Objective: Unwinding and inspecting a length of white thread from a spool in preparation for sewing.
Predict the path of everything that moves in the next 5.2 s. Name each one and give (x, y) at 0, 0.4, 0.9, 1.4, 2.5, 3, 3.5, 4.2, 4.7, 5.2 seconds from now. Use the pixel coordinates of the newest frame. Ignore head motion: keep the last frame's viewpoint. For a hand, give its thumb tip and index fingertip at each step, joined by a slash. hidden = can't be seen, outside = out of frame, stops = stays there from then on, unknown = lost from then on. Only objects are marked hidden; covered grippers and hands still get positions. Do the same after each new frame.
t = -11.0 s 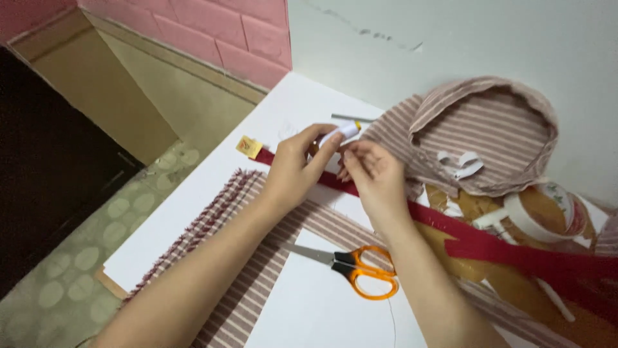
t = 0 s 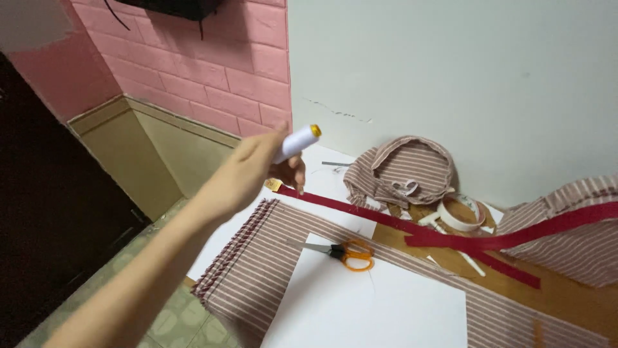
white thread spool with yellow core: (296, 143) (399, 204) (400, 214) (399, 217) (401, 211) (394, 203) (389, 200) (382, 199) stops
left hand: (288, 122)/(300, 167) (396, 191)/(397, 228) (394, 203)/(397, 228) (390, 208)/(393, 205) (396, 211)/(401, 198) (388, 208)/(394, 193) (385, 206)/(387, 191) (378, 199)/(379, 192) stops

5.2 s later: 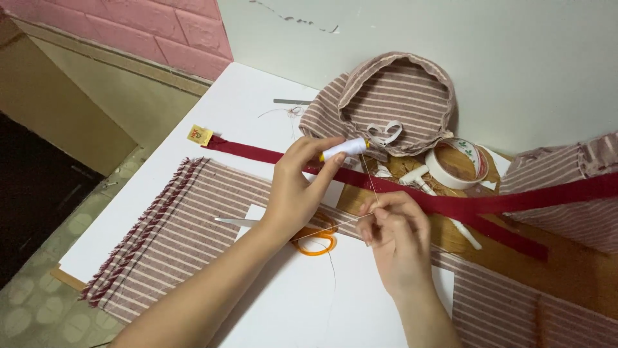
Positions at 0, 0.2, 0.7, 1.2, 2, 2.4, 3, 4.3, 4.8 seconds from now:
white thread spool with yellow core: (345, 151) (345, 150) (347, 155) (350, 159) (348, 154) (346, 153) (347, 155) (362, 183) (368, 176)
left hand: (341, 157)/(344, 140) (343, 158)/(344, 140) (343, 154)/(347, 150) (347, 160)/(351, 154) (343, 157)/(345, 146) (342, 156)/(344, 146) (338, 150)/(348, 151) (359, 166)/(359, 191) (367, 185)/(374, 165)
right hand: (378, 216)/(374, 214) (377, 217)/(375, 215) (362, 212)/(360, 214) (352, 215)/(347, 215) (355, 215)/(348, 217) (362, 215)/(358, 216) (353, 211)/(348, 211) (379, 194)/(380, 171) (377, 195)/(379, 169)

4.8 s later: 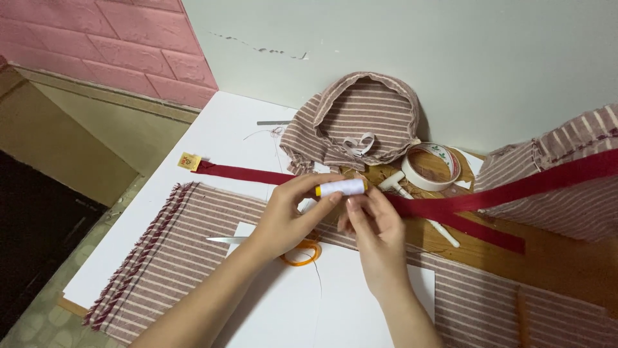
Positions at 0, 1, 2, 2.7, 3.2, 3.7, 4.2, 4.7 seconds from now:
left hand: (337, 196)/(344, 177) (339, 197)/(344, 177) (339, 193)/(347, 184) (333, 190)/(348, 187) (342, 206)/(353, 190) (339, 195)/(352, 184) (338, 193)/(347, 180) (332, 191)/(340, 172)
right hand: (351, 204)/(354, 179) (344, 206)/(343, 204) (345, 208)/(345, 208) (344, 211)/(344, 206) (355, 211)/(355, 206) (351, 210)/(351, 206) (343, 211)/(343, 210) (342, 210)/(341, 207)

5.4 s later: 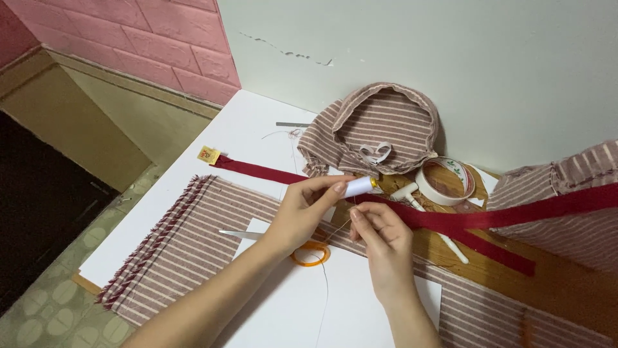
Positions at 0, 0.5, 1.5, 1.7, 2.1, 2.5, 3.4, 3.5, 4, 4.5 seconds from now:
white thread spool with yellow core: (354, 187) (344, 183) (303, 181) (310, 195) (330, 216) (340, 207) (336, 178) (336, 177) (340, 179) (348, 188)
left hand: (343, 186)/(357, 179) (329, 173)/(348, 185) (318, 161)/(312, 183) (327, 175)/(316, 198) (337, 202)/(329, 213) (343, 199)/(345, 204) (330, 187)/(338, 166) (330, 187)/(337, 166) (331, 189)/(340, 171) (336, 198)/(346, 181)
right hand: (352, 215)/(352, 212) (354, 218)/(352, 215) (376, 216)/(367, 211) (380, 211)/(365, 205) (382, 209)/(369, 196) (385, 209)/(375, 195) (356, 229)/(345, 215) (353, 231)/(341, 218) (330, 243)/(319, 235) (322, 248)/(313, 241)

